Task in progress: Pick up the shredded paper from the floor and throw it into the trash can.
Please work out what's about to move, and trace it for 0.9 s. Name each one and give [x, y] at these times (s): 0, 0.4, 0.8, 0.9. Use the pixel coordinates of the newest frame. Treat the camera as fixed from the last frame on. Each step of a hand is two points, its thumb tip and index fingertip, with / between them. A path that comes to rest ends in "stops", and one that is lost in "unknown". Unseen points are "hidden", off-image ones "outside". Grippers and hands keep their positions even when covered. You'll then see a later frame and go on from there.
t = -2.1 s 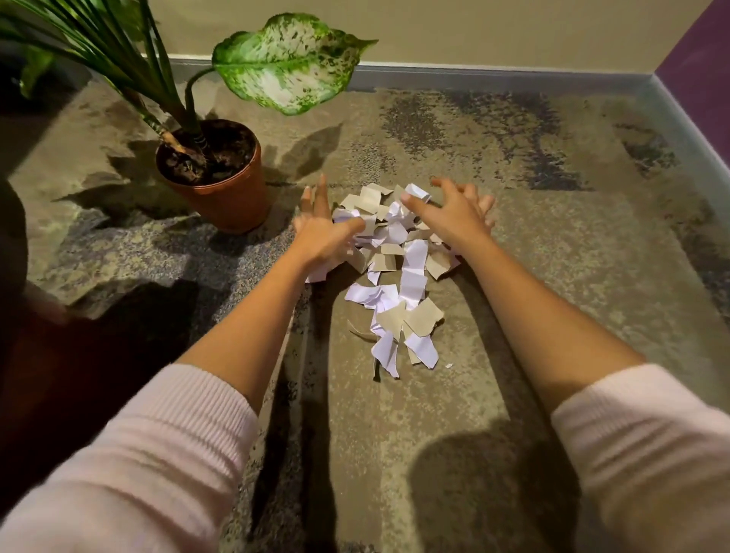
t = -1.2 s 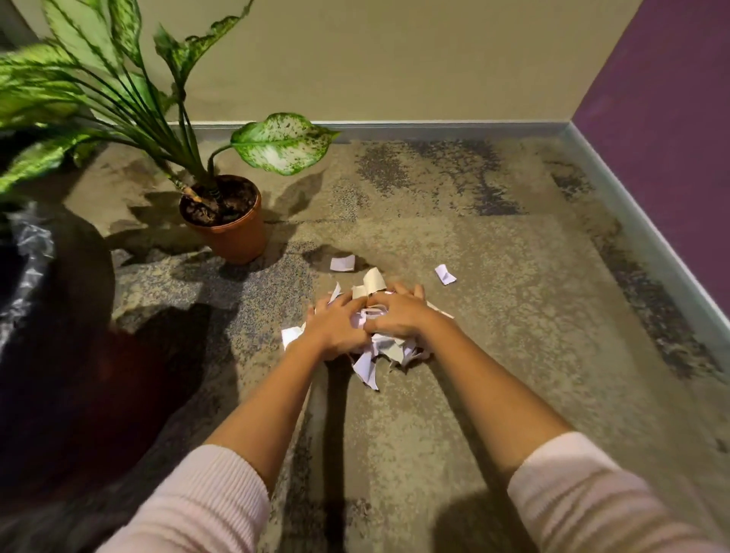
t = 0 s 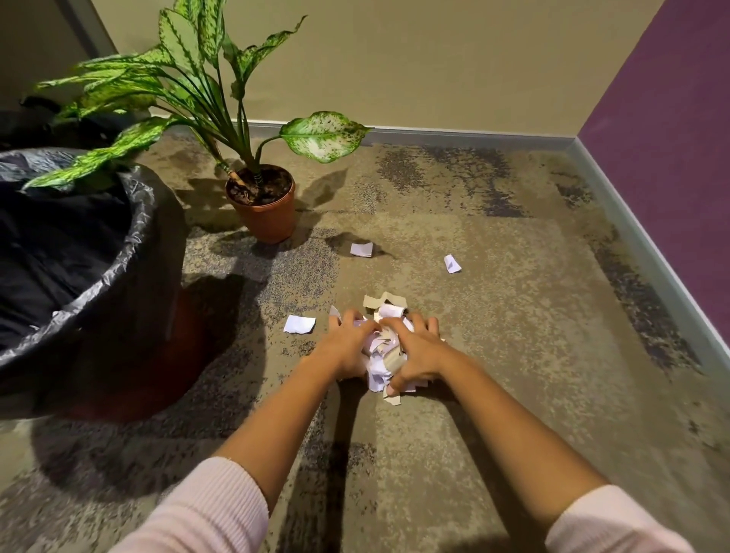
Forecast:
large bunch of torn paper: [384, 348] [380, 359] [372, 327] [372, 320]
left hand: [372, 372]/[376, 325] [363, 355]/[367, 338] [346, 326]/[342, 332] [347, 324]/[343, 329]
right hand: [392, 395]/[383, 322] [387, 361]/[379, 348] [398, 323]/[385, 314] [398, 318]/[389, 308]

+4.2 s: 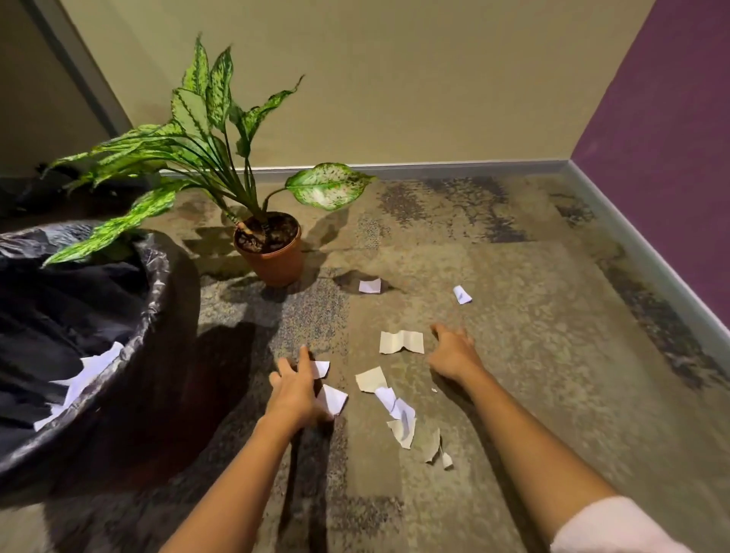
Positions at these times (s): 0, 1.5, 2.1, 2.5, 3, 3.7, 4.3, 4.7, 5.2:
small bunch of torn paper: [390, 399] [387, 391] [381, 389] [383, 393] [399, 402] [409, 427] [395, 422] [383, 410] [374, 399]
left hand: [335, 416]/[300, 344] [366, 356]/[376, 328] [353, 370]/[350, 332] [352, 361]/[350, 331] [393, 407]/[374, 364] [406, 461]/[390, 372] [378, 469]/[367, 380] [370, 431]/[373, 401] [340, 413]/[355, 418]
right hand: [429, 354]/[433, 330] [395, 363]/[371, 344] [376, 306]/[351, 286] [395, 320]/[377, 302] [422, 380]/[405, 369] [432, 423]/[408, 393] [407, 473]/[419, 392] [382, 443]/[381, 401] [382, 415]/[391, 419]

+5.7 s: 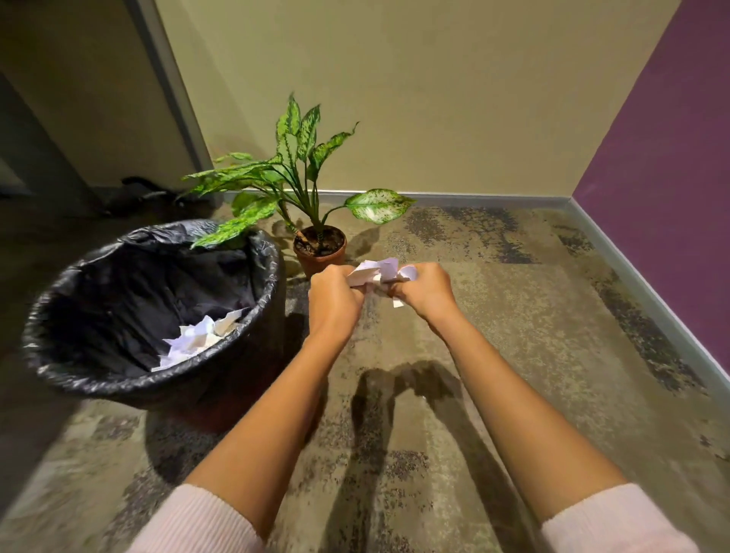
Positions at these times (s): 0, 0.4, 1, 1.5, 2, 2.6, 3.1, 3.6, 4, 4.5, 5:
small bunch of torn paper: [380, 274] [263, 210] [215, 331] stops
left hand: [359, 279]/[365, 284] [224, 228]/[227, 240] [197, 291]/[169, 264] [360, 263]/[351, 254] [422, 390]/[420, 379] [422, 391]/[423, 389] [418, 391]/[417, 384] [378, 316]/[374, 310] [255, 244]/[256, 240] [220, 259]/[224, 255] [356, 260]/[354, 263]
right hand: [376, 283]/[401, 293] [256, 217]/[277, 230] [202, 265]/[194, 238] [356, 260]/[353, 258] [430, 390]/[427, 389] [431, 404]/[426, 392] [436, 399]/[424, 390] [387, 317]/[377, 315] [300, 254]/[293, 252] [293, 262]/[287, 263] [367, 284]/[360, 283]

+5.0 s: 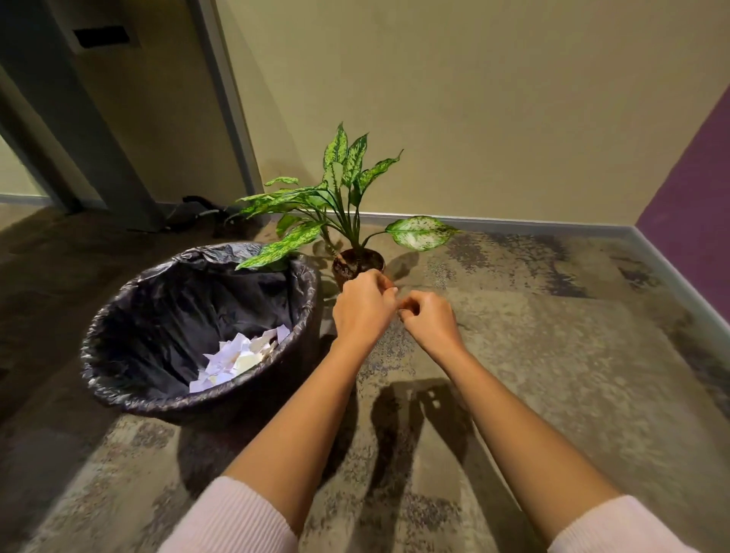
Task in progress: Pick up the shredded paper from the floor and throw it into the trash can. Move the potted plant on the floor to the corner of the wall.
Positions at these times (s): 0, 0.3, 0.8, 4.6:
left hand: [394, 289]/[392, 292] [393, 331]/[377, 318] [401, 359]/[390, 359] unknown
right hand: [404, 314]/[397, 312] [416, 339]/[413, 339] [414, 352]/[406, 353] unknown

